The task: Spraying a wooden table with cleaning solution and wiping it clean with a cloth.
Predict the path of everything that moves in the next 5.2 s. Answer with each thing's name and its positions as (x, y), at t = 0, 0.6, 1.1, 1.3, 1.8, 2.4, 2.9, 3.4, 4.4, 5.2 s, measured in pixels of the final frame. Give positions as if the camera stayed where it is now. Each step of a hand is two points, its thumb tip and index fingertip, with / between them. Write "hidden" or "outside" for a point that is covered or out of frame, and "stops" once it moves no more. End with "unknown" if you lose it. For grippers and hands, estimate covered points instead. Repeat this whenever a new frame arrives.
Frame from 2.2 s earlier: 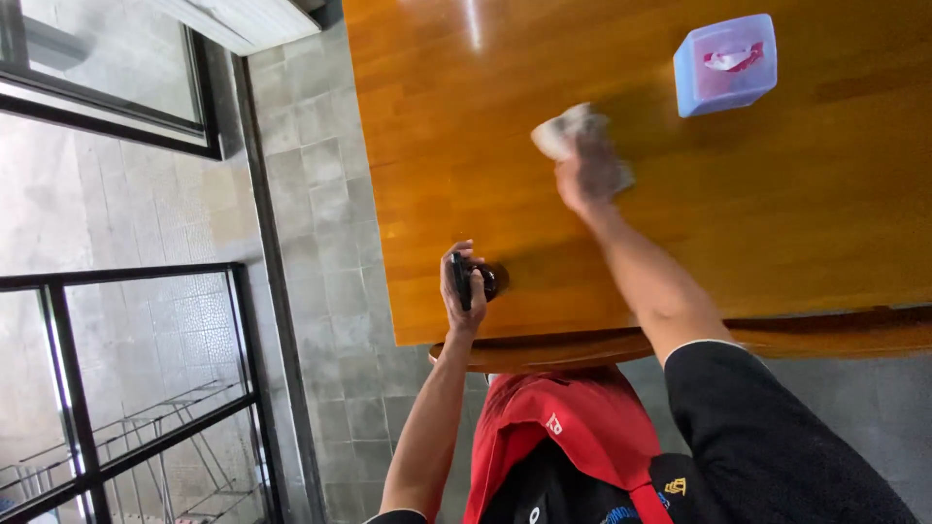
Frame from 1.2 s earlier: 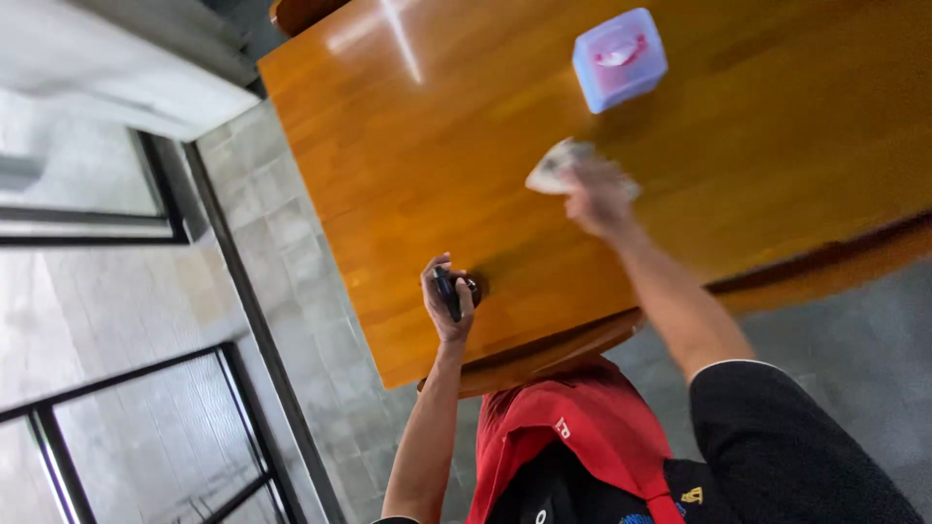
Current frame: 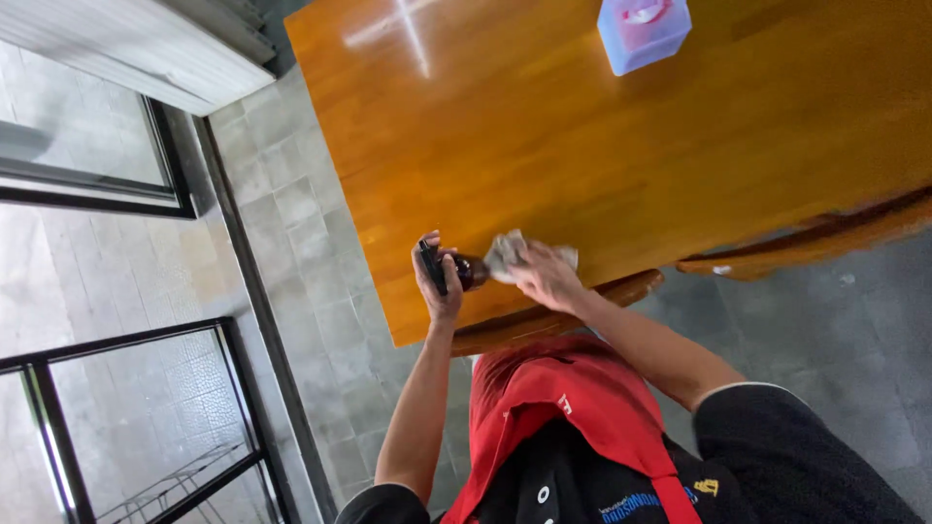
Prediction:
off-white cleaning cloth: (518, 258) (425, 204) (421, 226) (425, 192) (393, 55) outside (398, 26) outside outside outside
brown spray bottle with black trigger: (453, 269) (313, 286) (247, 247) (238, 199) (224, 31) outside outside outside outside outside
left hand: (446, 257)/(437, 242) (311, 274)/(306, 258) (249, 236)/(245, 217) (240, 193)/(239, 176) (232, 20)/(237, 3) outside outside outside outside outside
right hand: (521, 287)/(509, 269) (415, 218)/(416, 192) (413, 241)/(421, 217) (413, 196)/(427, 175) (376, 67)/(393, 39) (405, 3)/outside (382, 20)/(410, 17) outside outside outside

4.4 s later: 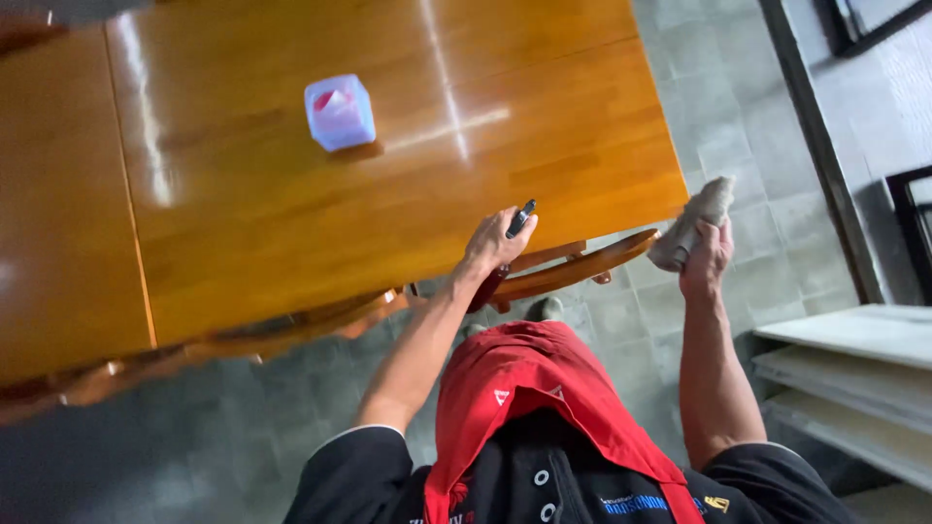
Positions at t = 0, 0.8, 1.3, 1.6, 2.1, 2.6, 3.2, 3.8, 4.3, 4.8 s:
off-white cleaning cloth: (693, 223) (625, 145) (533, 169) (610, 87) (583, 144) (547, 98) (610, 43) (634, 44) (592, 164) (574, 115)
brown spray bottle with black trigger: (501, 259) (442, 255) (455, 149) (459, 137) (461, 113) (468, 105) (487, 106) (489, 104) (489, 106) (492, 115)
left hand: (534, 217)/(518, 227) (447, 223)/(447, 213) (450, 135)/(440, 120) (466, 123)/(451, 110) (463, 99)/(454, 86) (472, 92)/(459, 79) (491, 95)/(480, 80) (495, 92)/(480, 79) (494, 94)/(480, 80) (497, 105)/(480, 87)
right hand: (703, 223)/(704, 203) (618, 165)/(623, 142) (535, 193)/(527, 170) (596, 103)/(605, 84) (582, 164)/(579, 139) (544, 118)/(544, 95) (598, 54)/(606, 31) (620, 61)/(629, 41) (593, 187)/(589, 167) (569, 138)/(570, 118)

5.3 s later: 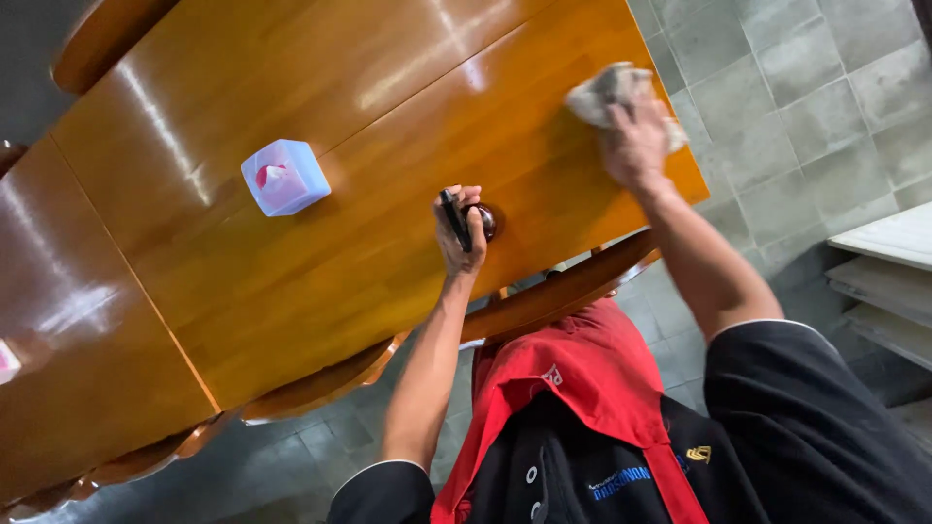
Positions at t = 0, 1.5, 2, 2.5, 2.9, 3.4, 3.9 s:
off-white cleaning cloth: (619, 100) (623, 131) (643, 208) (587, 151) (653, 125) (540, 171) (525, 45)
brown spray bottle with black trigger: (470, 221) (476, 242) (478, 230) (479, 219) (473, 223) (451, 218) (423, 236)
left hand: (471, 211)/(456, 190) (476, 232)/(461, 209) (478, 220)/(465, 196) (479, 208)/(467, 184) (474, 211)/(460, 189) (451, 205)/(437, 185) (420, 224)/(402, 207)
right hand: (606, 131)/(609, 105) (639, 159)/(629, 141) (664, 226)/(643, 223) (597, 181)/(581, 165) (663, 161)/(657, 135) (537, 205)/(526, 182) (516, 62)/(518, 34)

